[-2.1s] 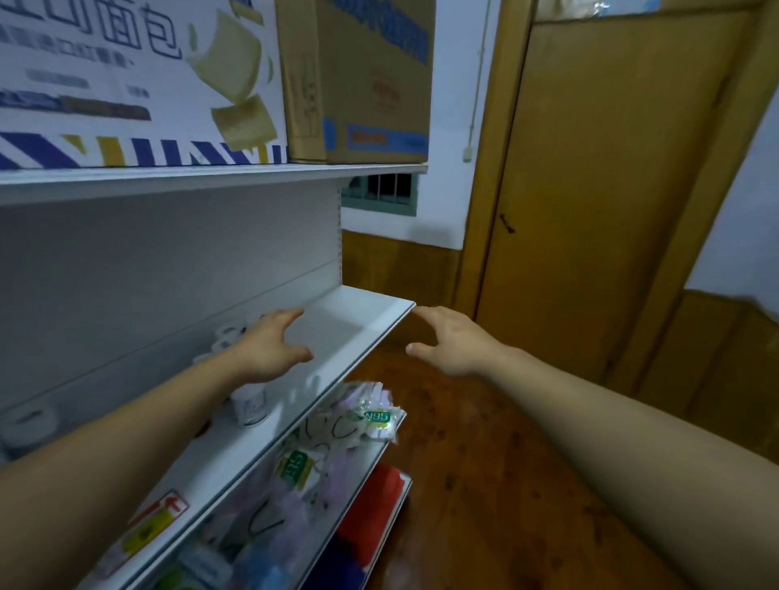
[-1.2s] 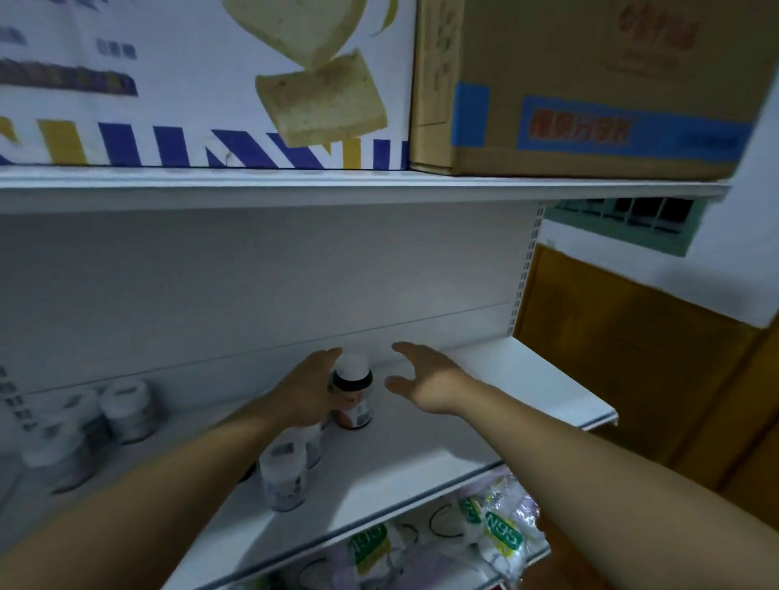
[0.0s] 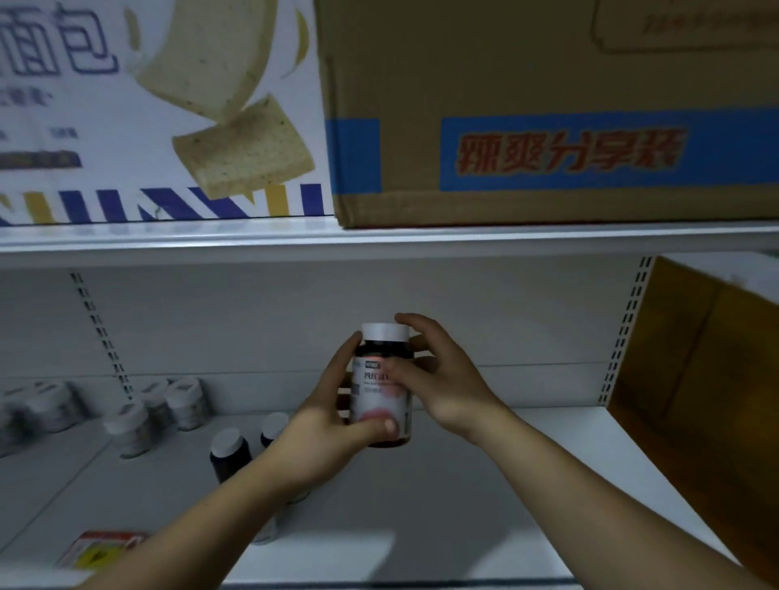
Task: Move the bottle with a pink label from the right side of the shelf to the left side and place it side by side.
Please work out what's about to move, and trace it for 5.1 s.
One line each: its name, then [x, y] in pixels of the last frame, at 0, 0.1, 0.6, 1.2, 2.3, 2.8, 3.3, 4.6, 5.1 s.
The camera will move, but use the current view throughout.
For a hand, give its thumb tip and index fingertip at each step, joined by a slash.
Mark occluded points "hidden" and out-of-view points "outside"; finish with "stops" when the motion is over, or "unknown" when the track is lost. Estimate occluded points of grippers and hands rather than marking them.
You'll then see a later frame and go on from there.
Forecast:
dark bottle with pink label: [382, 384] [369, 395] [126, 547] hidden outside outside outside outside outside
left hand: [394, 418]/[364, 329] [384, 425]/[353, 337] outside/[113, 423] unknown
right hand: [384, 356]/[391, 313] [369, 366]/[379, 322] [202, 460]/[174, 391] unknown

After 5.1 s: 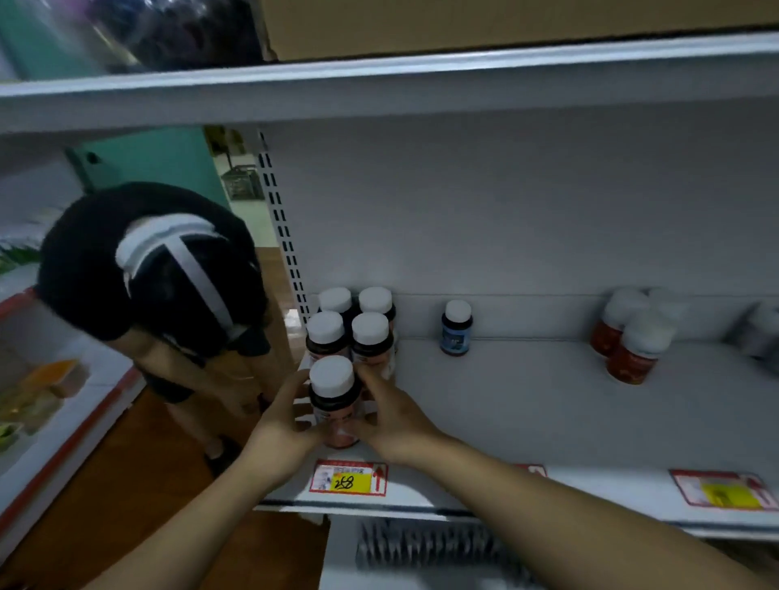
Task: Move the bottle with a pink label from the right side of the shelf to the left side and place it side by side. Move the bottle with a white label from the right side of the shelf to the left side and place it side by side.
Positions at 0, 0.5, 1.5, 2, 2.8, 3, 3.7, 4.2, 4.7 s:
dark bottle with pink label: [336, 401] [304, 385] hidden hidden hidden hidden hidden hidden hidden
left hand: [337, 424]/[322, 371] [317, 400]/[313, 356] outside outside outside outside outside unknown
right hand: [335, 417]/[338, 358] [313, 400]/[324, 342] outside outside outside outside outside unknown

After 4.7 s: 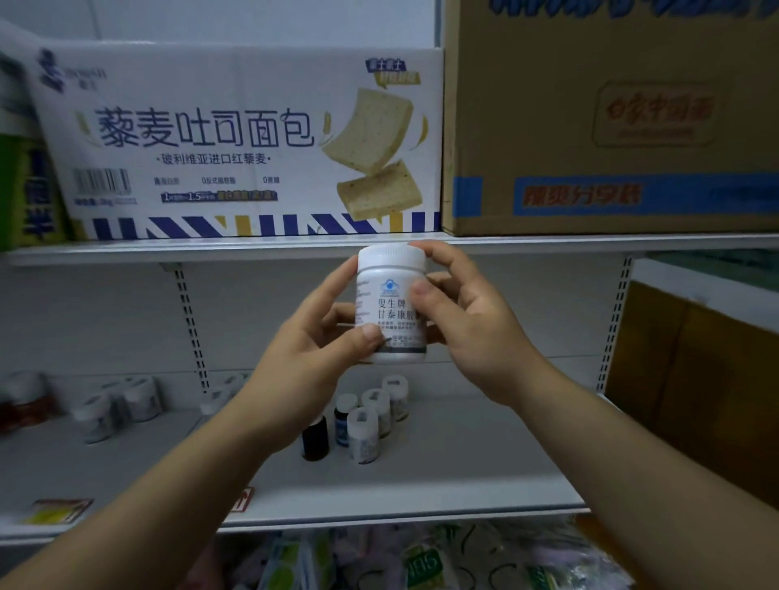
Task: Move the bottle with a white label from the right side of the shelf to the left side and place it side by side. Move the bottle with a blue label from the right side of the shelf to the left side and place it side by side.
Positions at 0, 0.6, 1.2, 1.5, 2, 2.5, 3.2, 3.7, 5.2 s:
white bottle with white label: [391, 302] [394, 308] [254, 412] [73, 443] [59, 448] [115, 428] [121, 416] stops
dark bottle with blue label: [315, 438] [315, 438] [315, 438] [315, 438] [315, 438] [315, 438] [315, 438] [315, 438] [303, 408]
left hand: [377, 335]/[369, 254] [377, 341]/[380, 264] [243, 442]/[239, 375] [55, 467]/[47, 410] [24, 469]/[50, 427] [74, 433]/[79, 387] [76, 413]/[97, 369] [189, 421]/[218, 371] [295, 430]/[289, 376]
right hand: [406, 282]/[402, 251] [421, 276]/[406, 240] [254, 415]/[249, 375] [74, 445]/[61, 405] [49, 455]/[67, 416] [105, 436]/[116, 412] [110, 404]/[144, 374] [224, 421]/[264, 386] [294, 394]/[293, 369]

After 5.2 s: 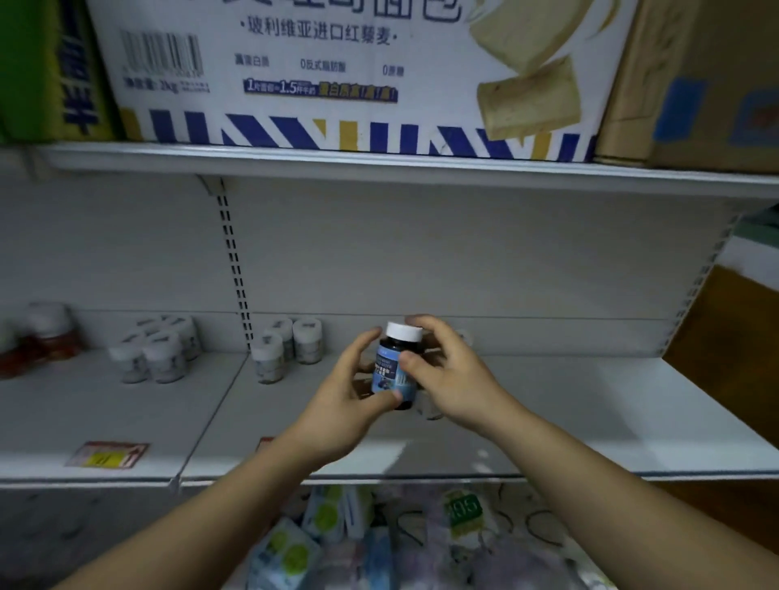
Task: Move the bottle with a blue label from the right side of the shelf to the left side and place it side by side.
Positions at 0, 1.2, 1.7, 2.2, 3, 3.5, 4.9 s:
dark bottle with blue label: [397, 365] [306, 290] [129, 381] outside outside outside outside
left hand: [398, 391]/[386, 329] [269, 348]/[288, 218] [154, 414]/[123, 313] outside outside outside outside
right hand: [397, 350]/[401, 322] [374, 232]/[334, 157] [181, 325]/[150, 268] outside outside outside outside

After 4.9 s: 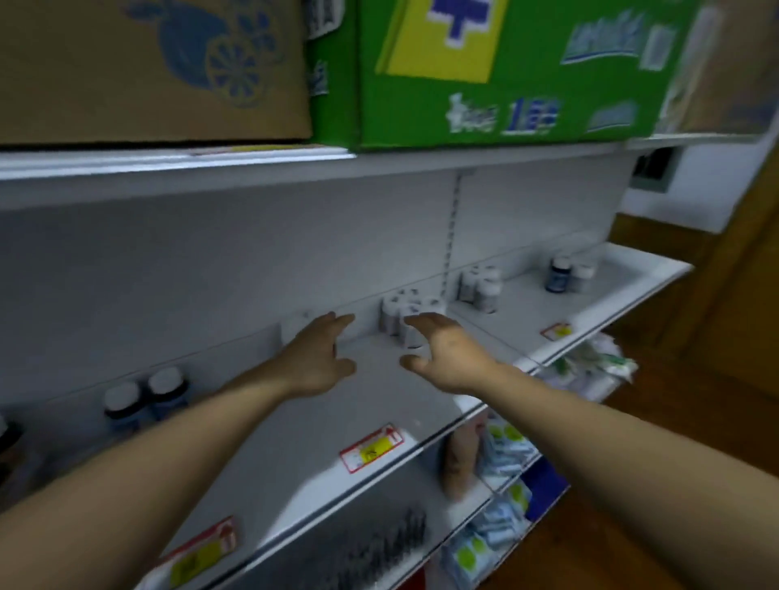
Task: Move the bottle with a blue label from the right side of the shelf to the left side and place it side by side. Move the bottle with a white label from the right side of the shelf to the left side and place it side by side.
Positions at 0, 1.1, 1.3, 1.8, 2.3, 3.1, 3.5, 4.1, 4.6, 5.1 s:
white bottle with white label: [582, 276] [582, 276] [582, 276] [584, 277] [624, 249] outside outside outside outside [736, 208]
left hand: [360, 363]/[351, 311] [616, 284]/[607, 261] [603, 275]/[592, 253] [594, 281]/[584, 268] [640, 259]/[636, 235] outside outside outside outside [767, 228]/[766, 179]
right hand: [398, 356]/[406, 314] [678, 289]/[679, 265] [648, 269]/[646, 247] [591, 278]/[579, 265] [625, 241]/[626, 232] outside outside outside outside [744, 193]/[740, 180]

